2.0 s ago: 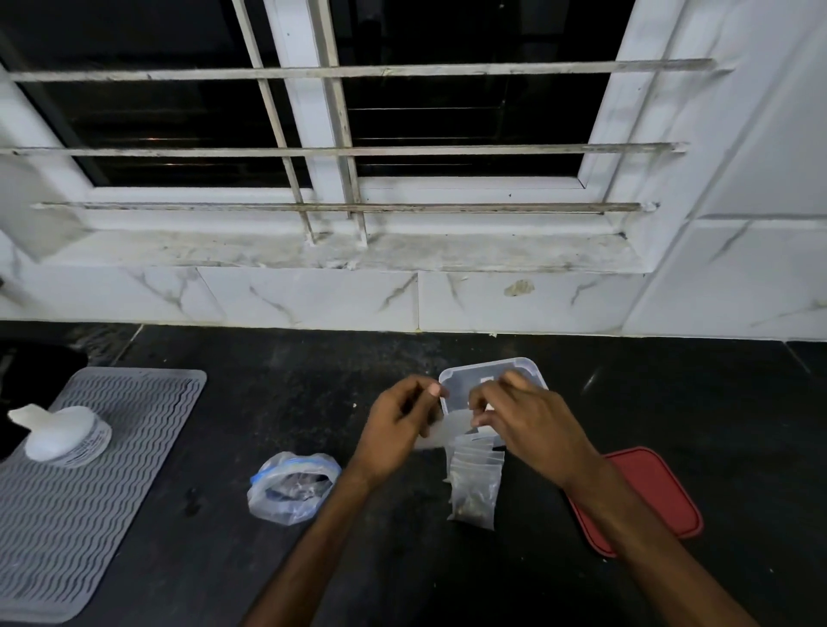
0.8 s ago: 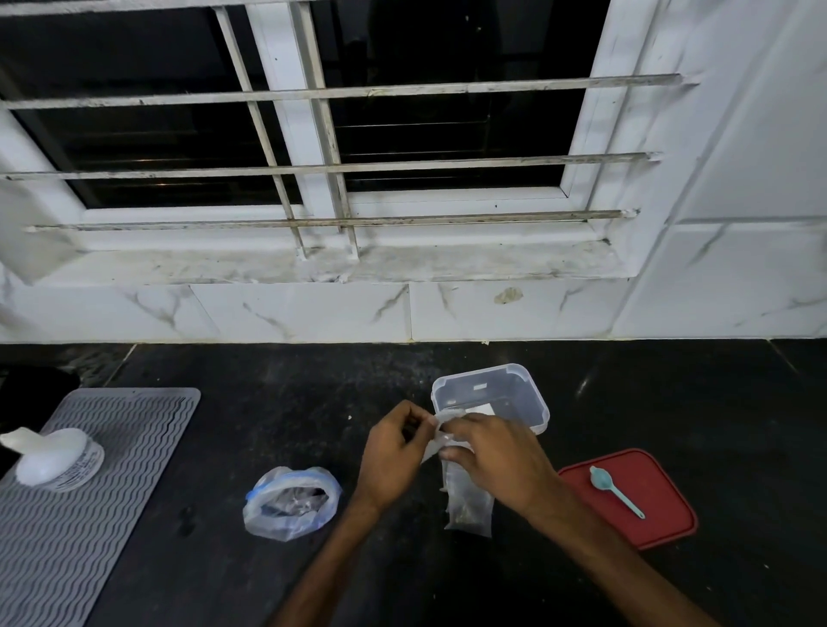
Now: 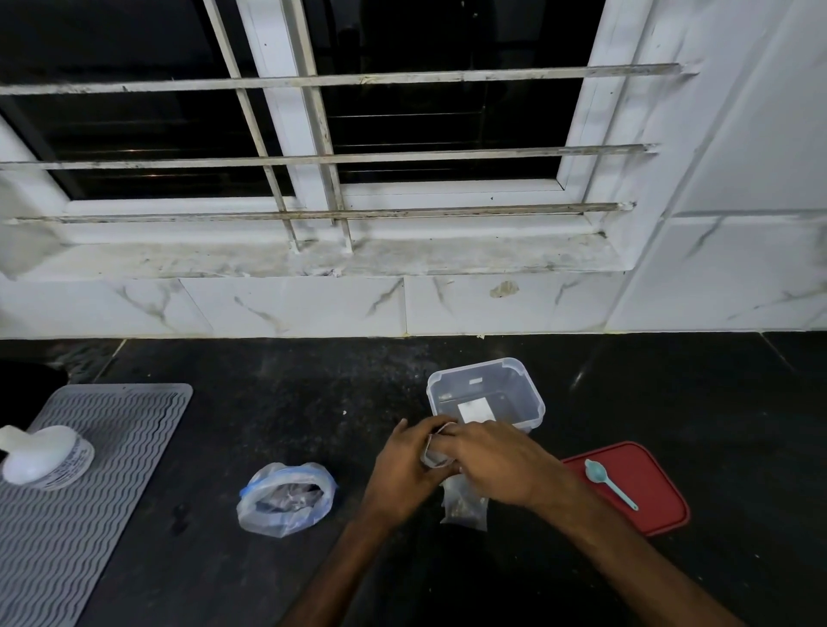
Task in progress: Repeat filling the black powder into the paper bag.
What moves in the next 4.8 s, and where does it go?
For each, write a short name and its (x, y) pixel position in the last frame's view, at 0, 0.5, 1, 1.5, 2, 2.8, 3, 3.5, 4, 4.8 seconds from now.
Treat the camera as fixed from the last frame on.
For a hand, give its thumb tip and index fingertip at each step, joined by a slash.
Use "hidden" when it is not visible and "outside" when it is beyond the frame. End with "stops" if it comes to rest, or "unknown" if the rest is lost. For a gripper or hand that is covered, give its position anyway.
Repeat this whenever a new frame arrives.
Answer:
small clear zip pouch: (438, 449) (439, 494) (469, 509) (476, 527) stops
light blue measuring spoon: (607, 482) (607, 482) (603, 475) (600, 469) (410, 490) (293, 489) (297, 491) (309, 496) (319, 500) (323, 508)
blue-rimmed plastic bag of black powder: (286, 499) (286, 499) (286, 499) (286, 499) (286, 499) (316, 484) (317, 493) stops
left hand: (466, 458)/(459, 419) (458, 500)/(447, 460) (488, 513)/(460, 480) (481, 516)/(438, 477) (288, 500)/(245, 539) (318, 485)/(297, 496) (317, 499)/(310, 518) (310, 500)/(313, 496) (323, 496)/(318, 498) (309, 513)/(305, 508)
right hand: (462, 463)/(426, 453) (460, 499)/(430, 493) (568, 461)/(566, 446) (598, 479)/(601, 465) (419, 475)/(413, 471) (322, 483)/(332, 494) (338, 500)/(339, 477) (346, 490)/(347, 488) (342, 499)/(349, 503) (343, 502)/(347, 507)

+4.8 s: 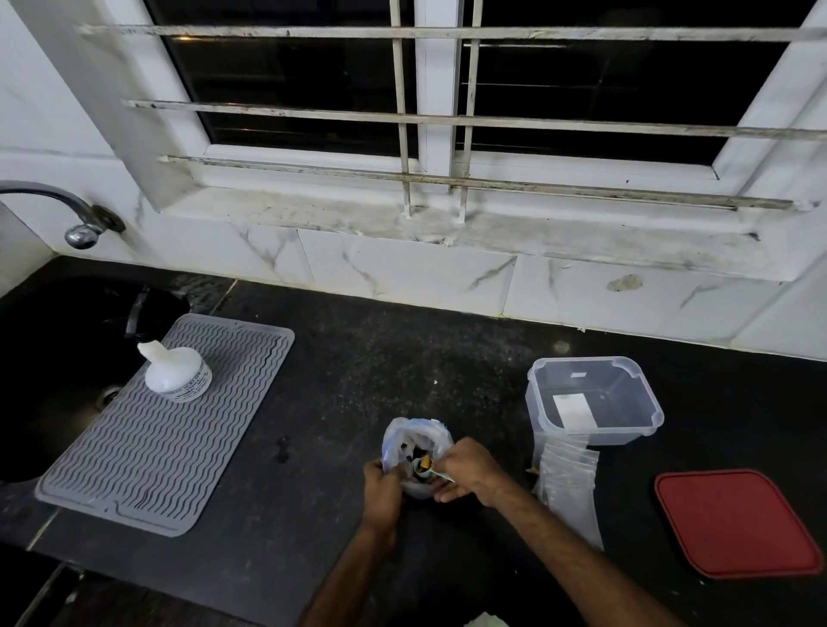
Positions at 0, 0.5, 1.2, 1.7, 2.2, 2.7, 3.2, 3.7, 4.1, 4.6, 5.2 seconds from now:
light blue measuring spoon: (434, 471) (435, 457) (442, 459) (442, 460) (483, 452) (491, 464) (595, 467) (620, 484) (610, 485) (604, 480) (607, 468)
blue-rimmed plastic bag of black powder: (416, 455) (420, 449) (423, 445) (422, 446) (429, 447) (442, 448) (411, 449) stops
left hand: (405, 471)/(399, 466) (401, 457)/(416, 456) (399, 443)/(410, 445) (402, 448)/(396, 447) (425, 442)/(394, 430) (422, 456)/(411, 429) (527, 474)/(492, 431) (581, 498)/(573, 493) (584, 495)/(585, 492) (589, 498)/(587, 499) (581, 496)/(585, 494)
right hand: (438, 468)/(439, 473) (442, 453)/(442, 461) (449, 453)/(443, 464) (444, 455)/(442, 470) (483, 443)/(478, 456) (492, 455)/(487, 466) (597, 461)/(594, 472) (622, 476)/(621, 490) (617, 481)/(618, 495) (606, 475)/(600, 468) (608, 469)/(608, 463)

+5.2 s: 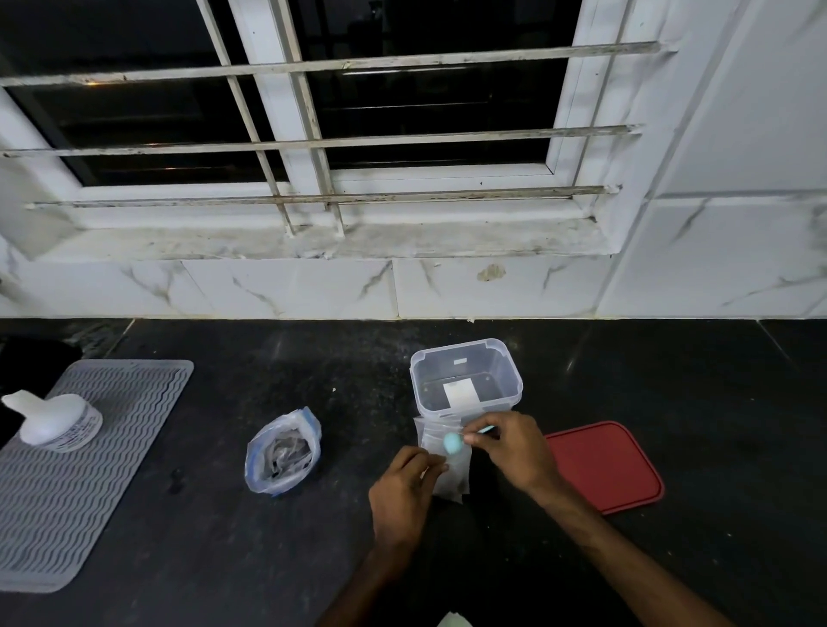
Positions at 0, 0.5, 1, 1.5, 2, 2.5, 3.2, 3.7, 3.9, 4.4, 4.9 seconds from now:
light blue measuring spoon: (463, 438) (459, 431) (277, 454) (269, 450) (282, 446) (287, 425) (280, 431) (280, 431) (279, 436) (283, 432) (287, 430)
blue-rimmed plastic bag of black powder: (283, 452) (283, 452) (281, 458) (260, 460) (272, 459) (273, 448) (280, 444) stops
left hand: (443, 468)/(446, 466) (440, 476)/(436, 450) (266, 482)/(244, 490) (234, 459)/(240, 451) (241, 448)/(259, 446) (260, 452)/(259, 450) (267, 443)/(263, 439) (268, 440)/(263, 435) (264, 448)/(263, 440) (259, 456)/(263, 444) (261, 459)/(264, 444)
right hand: (463, 439)/(465, 434) (467, 428)/(463, 432) (278, 454)/(277, 446) (274, 448)/(271, 448) (284, 444)/(288, 448) (288, 451)/(304, 443) (292, 450)/(291, 426) (294, 448)/(289, 422) (300, 448)/(288, 425) (302, 445)/(291, 419) (307, 440)/(298, 421)

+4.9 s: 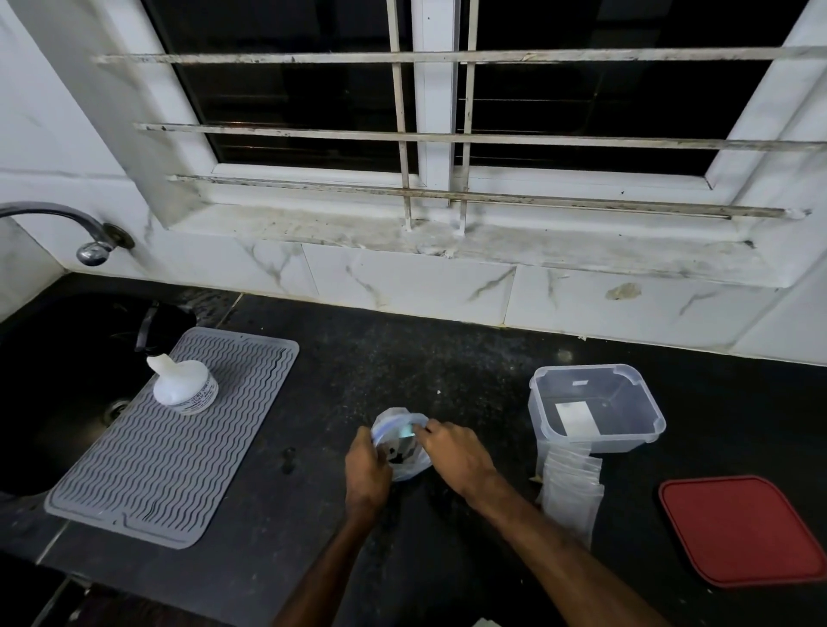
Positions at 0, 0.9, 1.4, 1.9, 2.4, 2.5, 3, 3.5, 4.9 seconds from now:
light blue measuring spoon: (408, 432) (397, 444) (399, 443) (414, 437) (402, 438) (401, 440) (409, 441) (412, 456) (418, 448)
left hand: (379, 456)/(385, 442) (374, 446)/(371, 439) (379, 445)/(375, 438) (381, 454)/(390, 447) (386, 449)/(390, 455) (381, 453)/(387, 461) (384, 454)/(391, 455) (376, 447)/(381, 451) (400, 446)/(391, 439)
right hand: (429, 445)/(418, 423) (420, 456)/(401, 431) (423, 453)/(402, 428) (431, 446)/(426, 429) (390, 446)/(397, 436) (390, 447)/(401, 439) (407, 447)/(410, 442) (423, 459)/(425, 447) (429, 439)/(433, 443)

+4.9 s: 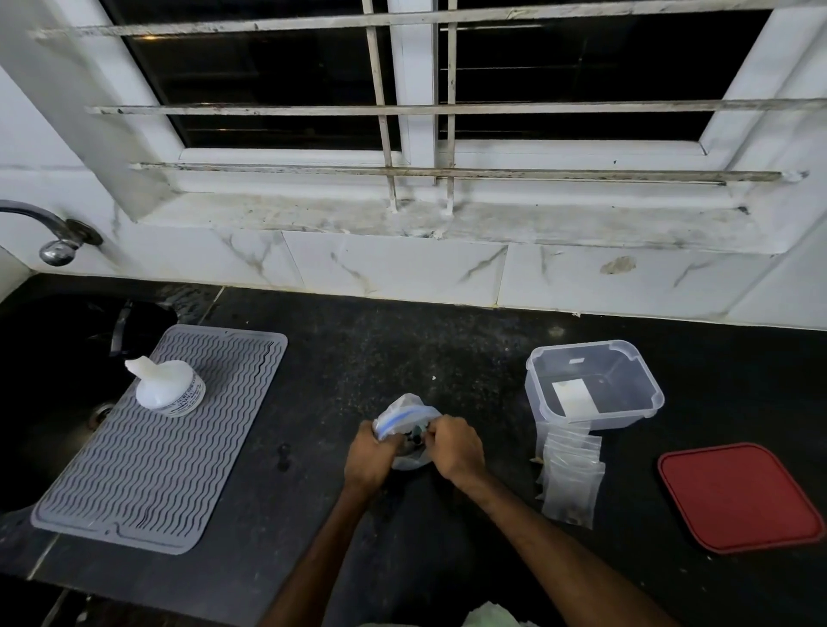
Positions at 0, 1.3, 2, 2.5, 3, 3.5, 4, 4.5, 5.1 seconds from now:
small clear zip pouch: (571, 495) (571, 495) (597, 509) (605, 495) (602, 494) (591, 503) (592, 496) (569, 495) (569, 495)
light blue measuring spoon: (416, 437) (471, 428) (608, 455) (606, 455) (609, 453) (606, 476) (598, 458) (525, 451) hidden
blue-rimmed plastic bag of black powder: (407, 430) (391, 436) (390, 440) (390, 440) (390, 440) (390, 440) (390, 440) (390, 440) (399, 436)
left hand: (398, 436)/(388, 429) (402, 442)/(348, 415) (581, 469)/(575, 465) (582, 474)/(586, 465) (580, 477)/(585, 468) (577, 489)/(585, 482) (573, 481)/(584, 474) (465, 456)/(442, 437) (379, 458)/(372, 450)
right hand: (428, 427)/(432, 430) (479, 425)/(471, 439) (622, 455)/(617, 465) (610, 458)/(602, 448) (613, 455)/(611, 458) (609, 474)/(603, 469) (605, 456)/(601, 455) (536, 458)/(529, 453) (432, 427)/(428, 422)

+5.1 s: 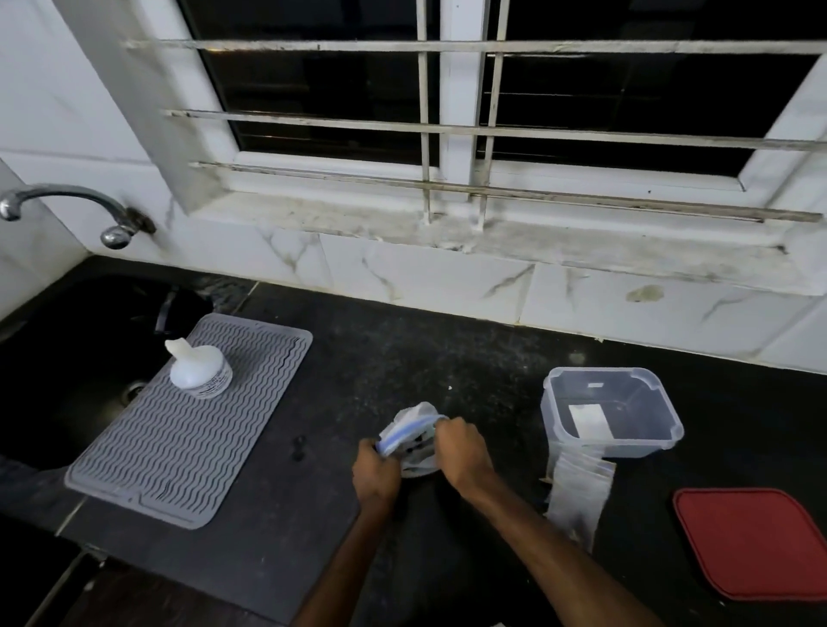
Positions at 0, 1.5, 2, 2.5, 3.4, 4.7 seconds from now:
light blue measuring spoon: hidden (440, 438) (434, 451) (435, 450) (449, 436) (499, 427)
blue-rimmed plastic bag of black powder: (412, 440) (430, 440) stops
left hand: (391, 459)/(384, 450) (408, 428)/(402, 428) (417, 432)/(415, 433) (409, 423)/(412, 427) (396, 430)/(402, 424) (409, 424)/(395, 400)
right hand: (445, 434)/(441, 430) (446, 435)/(448, 443) (442, 442)/(446, 441) (441, 448)/(444, 454) (459, 436)/(459, 439) (511, 427)/(501, 431)

